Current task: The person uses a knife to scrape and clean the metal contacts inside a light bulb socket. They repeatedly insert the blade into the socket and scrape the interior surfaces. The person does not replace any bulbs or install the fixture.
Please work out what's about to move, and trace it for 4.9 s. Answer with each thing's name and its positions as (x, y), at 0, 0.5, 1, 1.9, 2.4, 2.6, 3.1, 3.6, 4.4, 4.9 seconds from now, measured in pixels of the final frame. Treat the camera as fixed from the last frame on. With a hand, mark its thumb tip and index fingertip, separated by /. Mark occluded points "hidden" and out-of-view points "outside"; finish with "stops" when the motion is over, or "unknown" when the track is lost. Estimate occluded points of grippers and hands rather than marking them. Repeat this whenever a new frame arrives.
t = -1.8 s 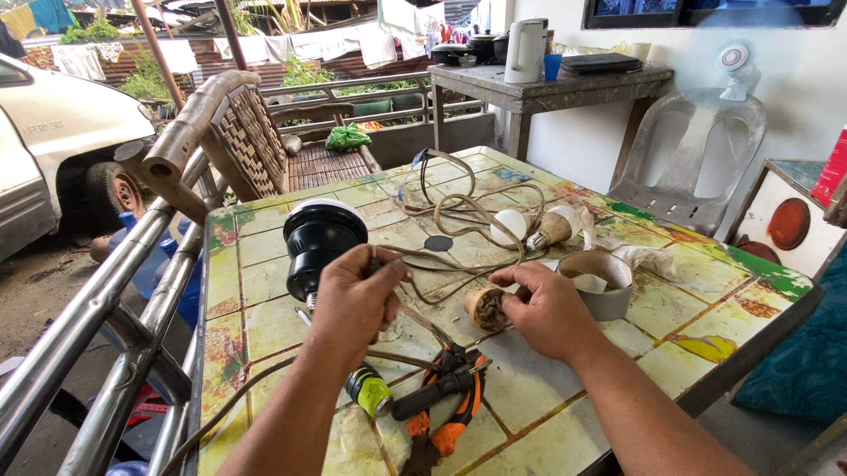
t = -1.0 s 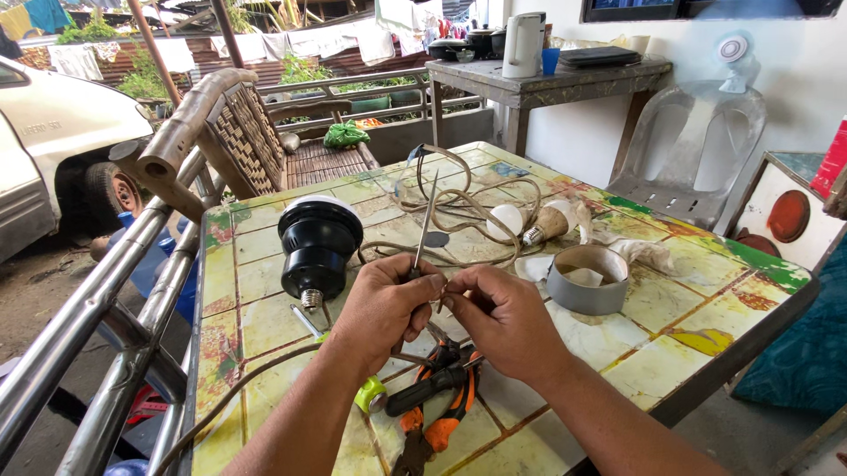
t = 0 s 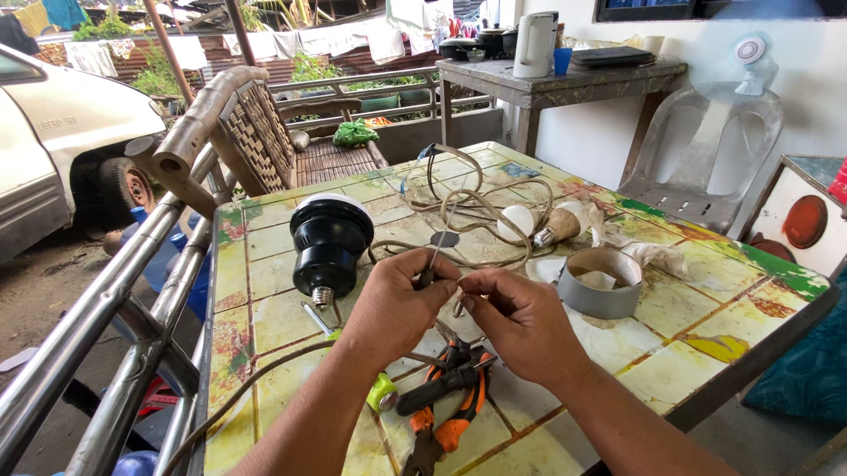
knife with a thin metal blade: (435, 251) (441, 250) (436, 237) (446, 250) (448, 252) (451, 262) (447, 254) (444, 252) (444, 259) (443, 250)
left hand: (454, 286)/(456, 285) (458, 289)/(453, 297) (452, 274)/(449, 293) (462, 293)/(459, 300) (460, 295)/(458, 300) (461, 296)/(457, 302) (463, 297)/(460, 305) (460, 297)/(462, 299) (465, 295)/(464, 293) (461, 288)/(459, 298)

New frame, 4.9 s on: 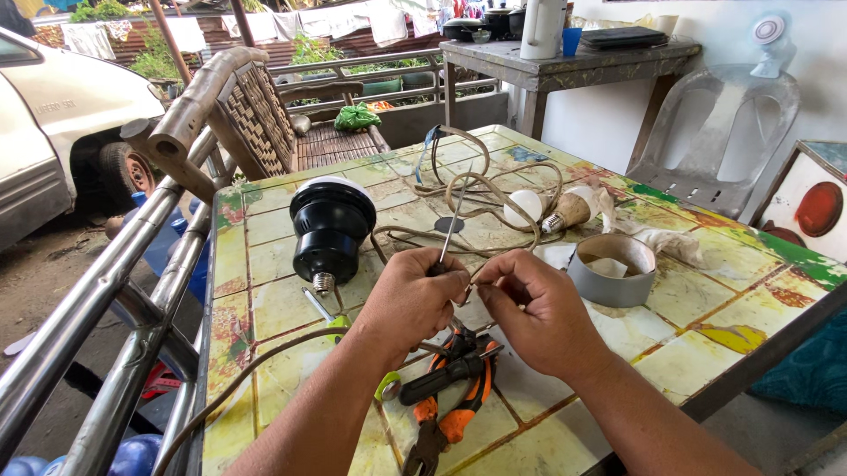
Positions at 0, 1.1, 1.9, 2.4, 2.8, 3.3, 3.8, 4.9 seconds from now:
knife with a thin metal blade: (449, 237) (445, 237) (458, 254) (448, 241) (450, 246) (458, 254) (467, 245) (454, 244)

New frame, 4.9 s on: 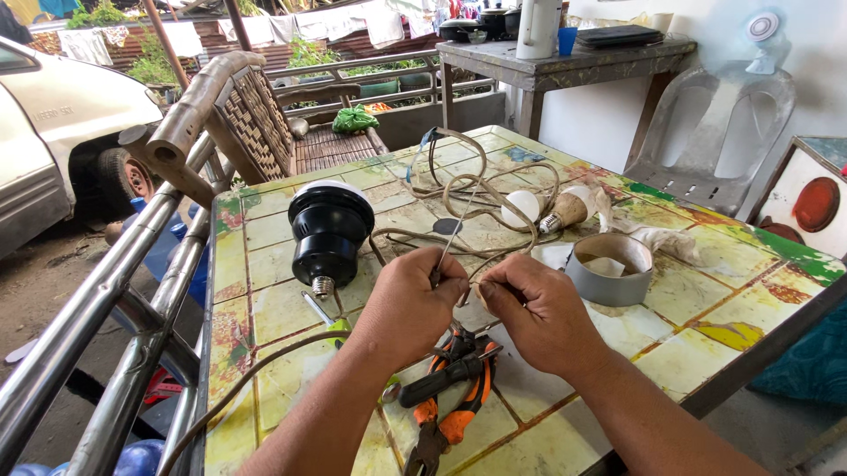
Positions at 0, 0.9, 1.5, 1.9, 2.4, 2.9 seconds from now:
knife with a thin metal blade: (449, 243) (442, 238) (437, 231) (365, 225) (327, 228) (321, 226)
round beige bulb socket: hidden (484, 293) (496, 290) (492, 298) (482, 297) (466, 296)
long tan electrical cord: (475, 209) (475, 208) (472, 208) (473, 211) (461, 207) (460, 197)
left hand: (462, 286)/(456, 290) (468, 279)/(457, 289) (461, 267)/(464, 282) (401, 238)/(405, 246) (368, 252)/(366, 258) (360, 239)/(363, 248)
right hand: (487, 289)/(485, 289) (488, 287)/(488, 288) (504, 298)/(496, 261) (507, 291)/(500, 267) (487, 290)/(484, 272) (458, 265)/(458, 273)

